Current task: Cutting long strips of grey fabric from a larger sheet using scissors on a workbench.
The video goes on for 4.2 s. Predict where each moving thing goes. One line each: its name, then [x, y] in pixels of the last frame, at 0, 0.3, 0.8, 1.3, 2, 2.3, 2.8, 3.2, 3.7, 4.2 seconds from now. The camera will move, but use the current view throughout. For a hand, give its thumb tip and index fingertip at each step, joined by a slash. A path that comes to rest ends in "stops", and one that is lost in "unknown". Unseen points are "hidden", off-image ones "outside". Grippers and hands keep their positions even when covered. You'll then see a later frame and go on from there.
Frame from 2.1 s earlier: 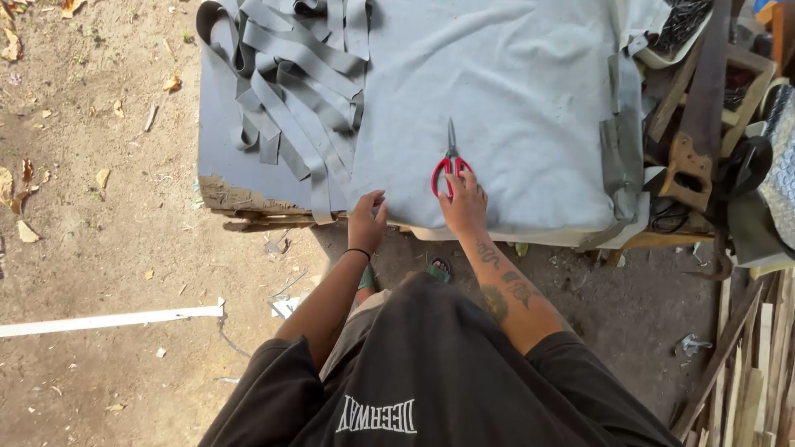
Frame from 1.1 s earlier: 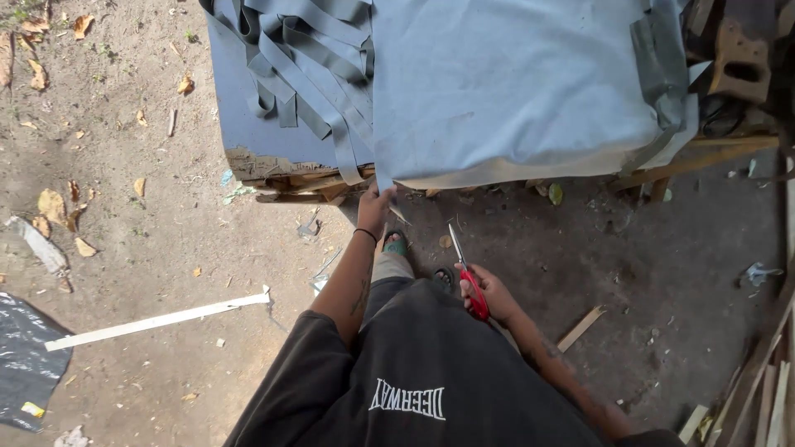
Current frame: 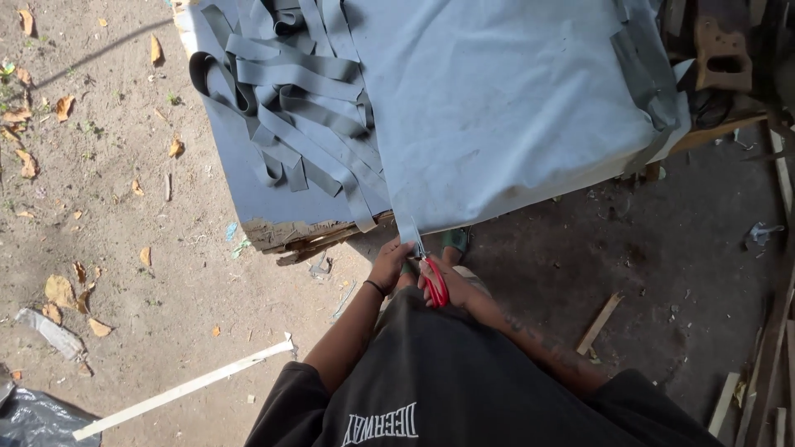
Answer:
red-handled scissors: [429, 271] [426, 264] [428, 263] [429, 262] [427, 256] [426, 252] [420, 221] [412, 189] [400, 157] [388, 131]
large grey fabric sheet: [503, 87] [499, 85] [494, 79] [500, 80] [505, 112] [505, 106] [505, 98] [500, 84] [492, 68] [496, 66]
long grey fabric strip: hidden hidden hidden hidden hidden hidden hidden [401, 211] [391, 176] [383, 159]
left hand: [412, 243]/[418, 244] [410, 227]/[418, 232] [415, 235]/[412, 238] [416, 231]/[417, 234] [412, 230]/[415, 231] [413, 232]/[416, 232] [409, 235]/[413, 241] [410, 237]/[410, 234] [404, 232]/[401, 243] [403, 242]/[388, 248]
right hand: [418, 261]/[416, 272] [416, 260]/[415, 270] [416, 254]/[418, 247] [419, 253]/[422, 243] [422, 245]/[415, 242] [422, 246]/[414, 244] [411, 213]/[411, 209] [405, 177]/[405, 176] [389, 143]/[389, 148] [380, 116]/[378, 123]

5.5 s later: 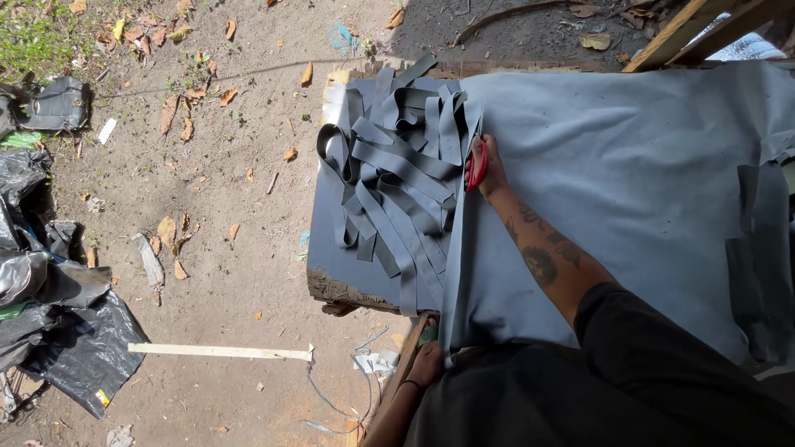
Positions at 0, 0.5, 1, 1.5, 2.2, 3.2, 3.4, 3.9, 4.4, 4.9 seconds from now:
red-handled scissors: [478, 151] [478, 110] [477, 79] [522, 220] [514, 415] outside outside outside [443, 444] [444, 412]
large grey fabric sheet: [609, 211] [606, 197] [606, 189] [598, 211] [598, 211] [579, 293] [575, 302] [572, 310] [569, 308] [563, 306]
long grey fabric strip: [456, 223] [458, 210] [455, 202] [423, 217] [457, 202] stops
left hand: [444, 347]/[440, 355] [452, 349]/[450, 358] [441, 351]/[445, 362] [377, 238]/[382, 232] [453, 347]/[442, 328] [453, 405]/[455, 398] [448, 418]/[448, 407] [441, 419]/[439, 405] [433, 423]/[433, 410] [427, 427]/[426, 419]
right hand: [475, 136]/[472, 140] [473, 90]/[471, 101] [469, 62]/[469, 74] [519, 213]/[513, 207] [504, 413]/[509, 391] outside outside/[453, 429] outside [435, 435]/[432, 434] [437, 404]/[442, 380]

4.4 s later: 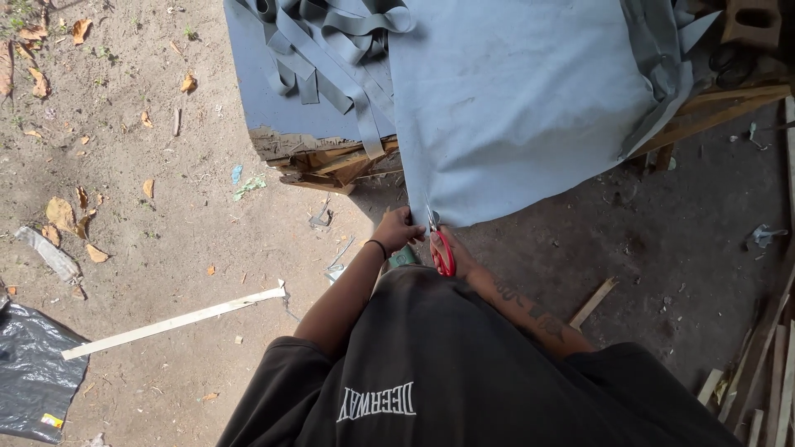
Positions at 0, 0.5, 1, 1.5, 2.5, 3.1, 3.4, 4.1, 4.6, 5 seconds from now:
red-handled scissors: [439, 240] [432, 215] [428, 196] [423, 168] [423, 140] [418, 140] [420, 141] [414, 128] [413, 90] [408, 51]
large grey fabric sheet: [519, 84] [515, 71] [520, 41] [517, 3] outside outside outside outside outside outside
long grey fabric strip: hidden [414, 208] [410, 189] [405, 174] [377, 83] [334, 16] [318, 28] stops
long grey fabric strip: hidden hidden hidden hidden hidden hidden hidden hidden [401, 105] [397, 88]
left hand: [424, 229]/[420, 222] [420, 228]/[417, 224] [415, 229]/[413, 225] [413, 230]/[407, 226] [390, 71]/[381, 53] [338, 16]/[321, 12] [409, 101]/[407, 109] [401, 119]/[410, 123] [402, 117]/[405, 127] [402, 111]/[403, 126]
right hand: [429, 231]/[426, 239] [423, 202]/[422, 193] [421, 186]/[415, 192] [415, 156]/[411, 148] [418, 126]/[410, 136] [414, 126]/[406, 132] [413, 129]/[409, 129] [409, 114]/[406, 117] [407, 72]/[409, 77] [398, 28]/[403, 35]

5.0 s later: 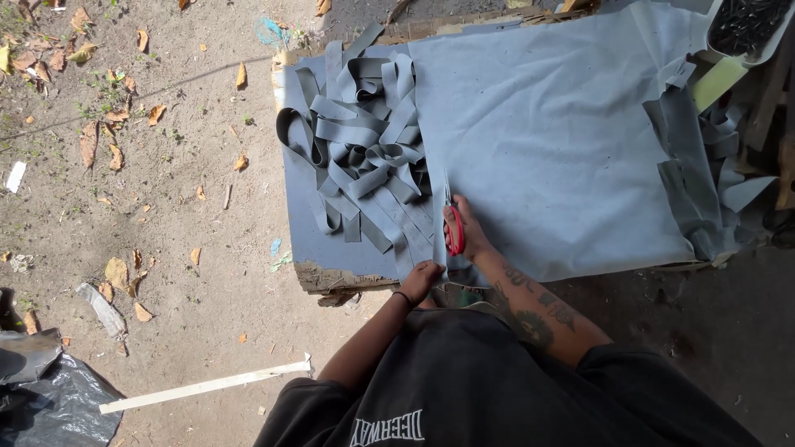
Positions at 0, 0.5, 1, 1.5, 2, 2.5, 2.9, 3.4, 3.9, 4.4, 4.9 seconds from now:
red-handled scissors: [452, 219] [446, 177] [440, 135] [441, 92] [435, 56] [433, 32] [521, 172] [576, 311] [615, 370] [699, 321] [658, 320]
large grey fabric sheet: [549, 149] [549, 147] [544, 138] [550, 136] [551, 130] [552, 141] [552, 141] [540, 143] [534, 141] [577, 125] [573, 139]
long grey fabric strip: [439, 230] [432, 203] [429, 195] [429, 177] [428, 167] [430, 173] [391, 197] [400, 168] stops
left hand: [443, 264]/[442, 275] [438, 264]/[441, 274] [434, 256]/[437, 268] [439, 262]/[441, 272] [439, 260]/[439, 270] [440, 257]/[437, 266] [371, 168]/[372, 170] [511, 234]/[511, 209] [583, 190]/[569, 154] [629, 133]/[606, 103] [510, 227]/[509, 234]
right hand: [445, 204]/[448, 199] [438, 163]/[438, 164] [429, 119]/[430, 126] [431, 74]/[431, 93] [417, 39]/[425, 49] [417, 14]/[420, 32] [515, 162]/[508, 165] [575, 300]/[570, 295] [609, 358]/[605, 353] [691, 313]/[682, 307] [649, 320]/[641, 310]

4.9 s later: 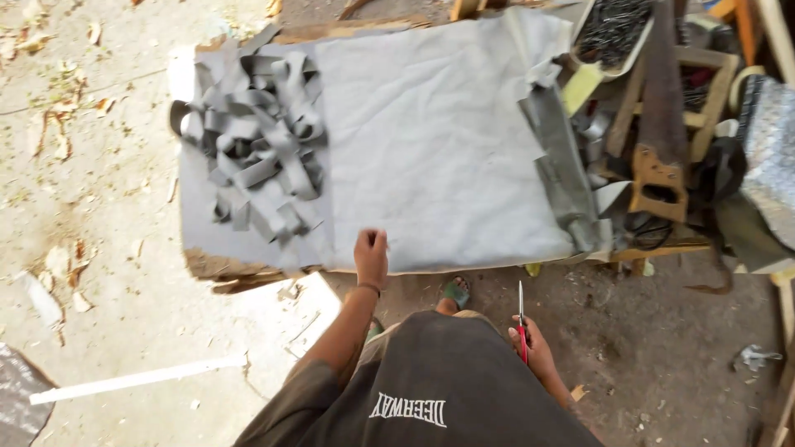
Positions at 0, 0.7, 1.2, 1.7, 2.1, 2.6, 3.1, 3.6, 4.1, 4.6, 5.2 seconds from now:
red-handled scissors: [522, 328] [401, 363] [370, 391] [378, 404] [393, 421] [419, 425] [530, 328] [532, 309] [705, 112] outside [567, 297]
large grey fabric sheet: [441, 149] [431, 173] [430, 207] [426, 226] [434, 217] [427, 189] [427, 196] [445, 186] [476, 133] [508, 35] [467, 167]
left hand: [381, 232]/[382, 239] [355, 283]/[353, 280] [341, 308]/[346, 315] [361, 343]/[360, 330] [363, 344]/[362, 340] [356, 295]/[340, 275] [372, 317]/[368, 311] [396, 262]/[399, 255] [316, 96]/[298, 97] outside [352, 251]/[342, 247]
right hand: [511, 327]/[511, 317] [388, 365]/[392, 347] [361, 389]/[364, 381] [363, 402]/[372, 386] [380, 418]/[388, 398] [405, 429]/[410, 403] [510, 323]/[534, 319] [541, 280]/[522, 283] [674, 108]/[712, 91] outside [552, 281]/[576, 287]

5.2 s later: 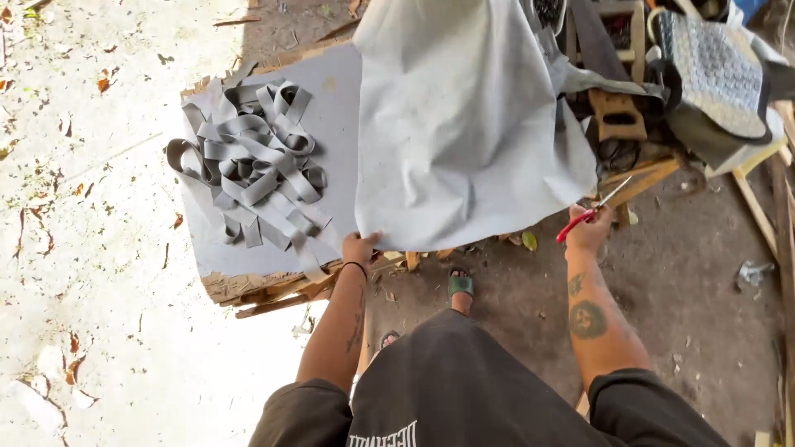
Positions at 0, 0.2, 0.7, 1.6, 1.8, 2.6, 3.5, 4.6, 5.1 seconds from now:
red-handled scissors: [588, 214] [508, 280] [401, 316] [375, 314] [371, 308] [370, 260] [354, 196] [341, 172] [333, 141]
large grey fabric sheet: [466, 124] [464, 132] [460, 149] [438, 165] [434, 167] [439, 130] [445, 114] [424, 81] [419, 70]
left hand: [378, 230]/[367, 232] [372, 242]/[366, 242] [369, 267]/[372, 267] [364, 286]/[368, 283] [358, 293]/[364, 289] [370, 299]/[372, 305] [368, 297]/[378, 297] [337, 165]/[342, 170] [332, 172]/[333, 180]
right hand: [570, 203]/[593, 202] [496, 273]/[502, 261] [391, 308]/[387, 306] [364, 303]/[364, 305] [360, 293]/[361, 294] [361, 243]/[365, 244] [340, 179]/[352, 183] [330, 158]/[337, 156] [321, 123]/[331, 122]

